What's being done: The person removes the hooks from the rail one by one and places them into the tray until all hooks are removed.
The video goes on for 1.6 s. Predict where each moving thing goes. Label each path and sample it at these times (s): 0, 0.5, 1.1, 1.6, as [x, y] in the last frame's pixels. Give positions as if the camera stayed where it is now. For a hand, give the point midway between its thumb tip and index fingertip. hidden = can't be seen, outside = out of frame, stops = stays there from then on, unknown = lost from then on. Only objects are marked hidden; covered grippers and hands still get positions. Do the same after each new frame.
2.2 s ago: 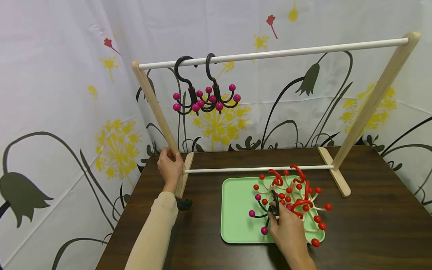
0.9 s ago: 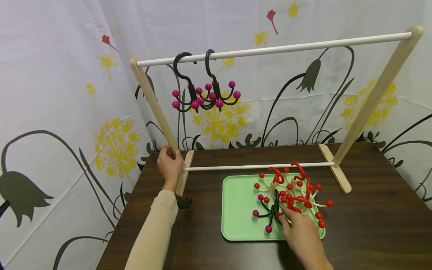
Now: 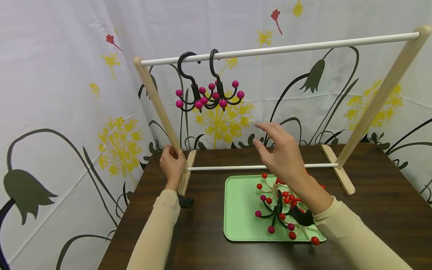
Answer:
right hand: [245, 134] [224, 88] [210, 89] [218, 85]

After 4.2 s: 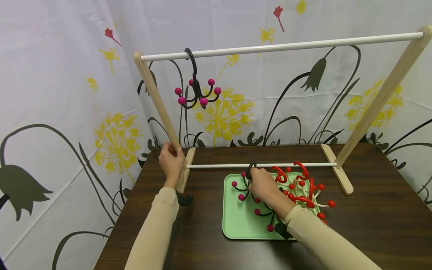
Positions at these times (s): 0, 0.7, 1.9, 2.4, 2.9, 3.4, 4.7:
black hook with pink balls: [196, 88] [196, 88] [196, 88] [221, 87] [233, 87] [235, 85] [236, 175]
right hand: [242, 180] [243, 177] [199, 107] [213, 89] [223, 90] [225, 89] [227, 176]

